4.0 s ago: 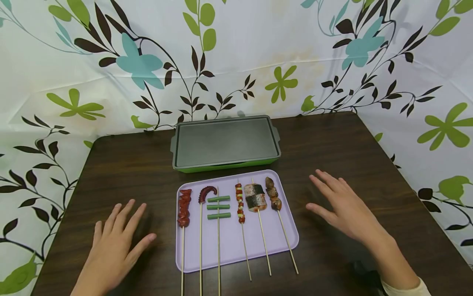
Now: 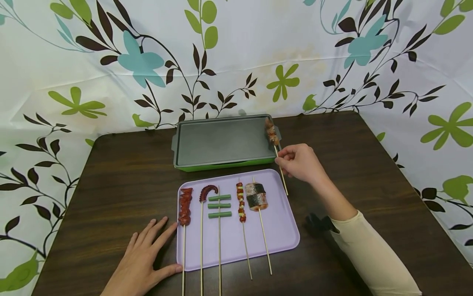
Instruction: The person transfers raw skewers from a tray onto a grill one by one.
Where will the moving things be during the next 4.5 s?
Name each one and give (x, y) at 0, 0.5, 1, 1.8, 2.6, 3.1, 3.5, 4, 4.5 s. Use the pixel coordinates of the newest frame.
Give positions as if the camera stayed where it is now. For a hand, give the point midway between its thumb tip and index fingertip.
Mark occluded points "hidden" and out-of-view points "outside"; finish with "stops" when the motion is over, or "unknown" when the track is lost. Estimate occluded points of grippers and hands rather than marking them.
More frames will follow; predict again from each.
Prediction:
right hand: (276, 161) (275, 157) (274, 157) (274, 156) (281, 164) (287, 187) (279, 222) (265, 237) (262, 238)

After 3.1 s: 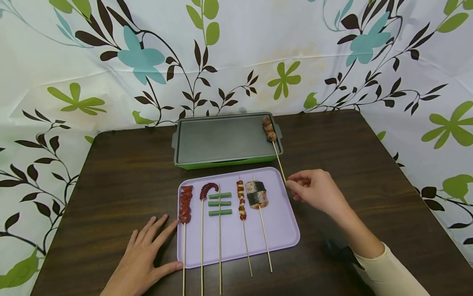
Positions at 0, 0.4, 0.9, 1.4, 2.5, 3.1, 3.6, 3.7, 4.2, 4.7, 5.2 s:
silver fish piece skewer: (259, 201) (259, 201) (259, 201) (259, 201) (262, 202) (262, 204) (263, 190) (263, 185) (268, 163) (266, 151) (262, 143)
right hand: (287, 186) (280, 220) (265, 235) (262, 236) (272, 237) (275, 241) (275, 227) (276, 223) (275, 197) (272, 177) (267, 166)

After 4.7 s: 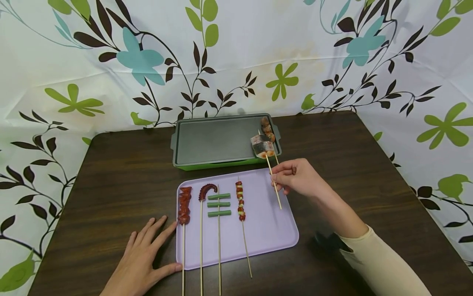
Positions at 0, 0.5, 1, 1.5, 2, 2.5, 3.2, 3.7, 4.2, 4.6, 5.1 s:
silver fish piece skewer: (265, 151) (261, 144) (258, 139) stops
right hand: (271, 178) (265, 167) (262, 161) (260, 157) (260, 157) (260, 158) (262, 160) (268, 167) (267, 187) (251, 223) (246, 238)

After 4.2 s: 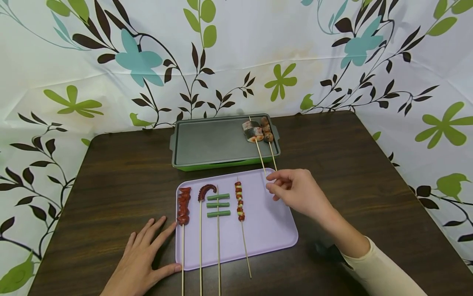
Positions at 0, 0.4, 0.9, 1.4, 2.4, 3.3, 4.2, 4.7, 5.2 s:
red and yellow kebab skewer: (240, 214) (240, 214) (240, 214) (240, 214) (244, 213) (244, 213) (242, 205) (244, 180) (244, 161)
right hand: (265, 187) (250, 223) (245, 238) (242, 243) (250, 240) (251, 241) (250, 233) (250, 208) (247, 184)

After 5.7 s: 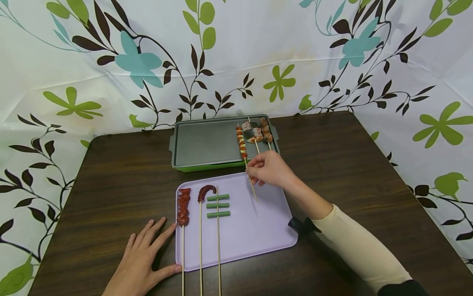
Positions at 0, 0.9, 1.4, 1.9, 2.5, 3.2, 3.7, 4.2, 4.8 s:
right hand: (245, 172) (241, 162) (242, 161) (242, 161) (241, 161) (241, 162) (242, 165) (240, 187) (228, 236)

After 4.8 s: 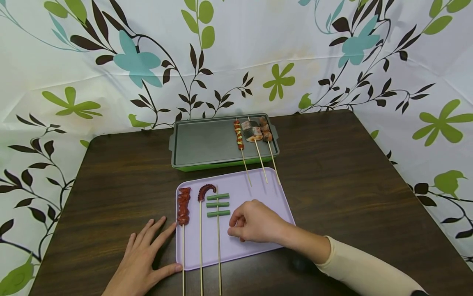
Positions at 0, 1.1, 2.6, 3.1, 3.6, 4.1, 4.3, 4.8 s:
green bean skewer: (218, 214) (218, 214) (227, 211) (223, 205) (225, 182) (227, 160) (227, 153) (224, 144)
right hand: (228, 235) (216, 251) (235, 245) (234, 240) (231, 216) (230, 189) (229, 181) (225, 167)

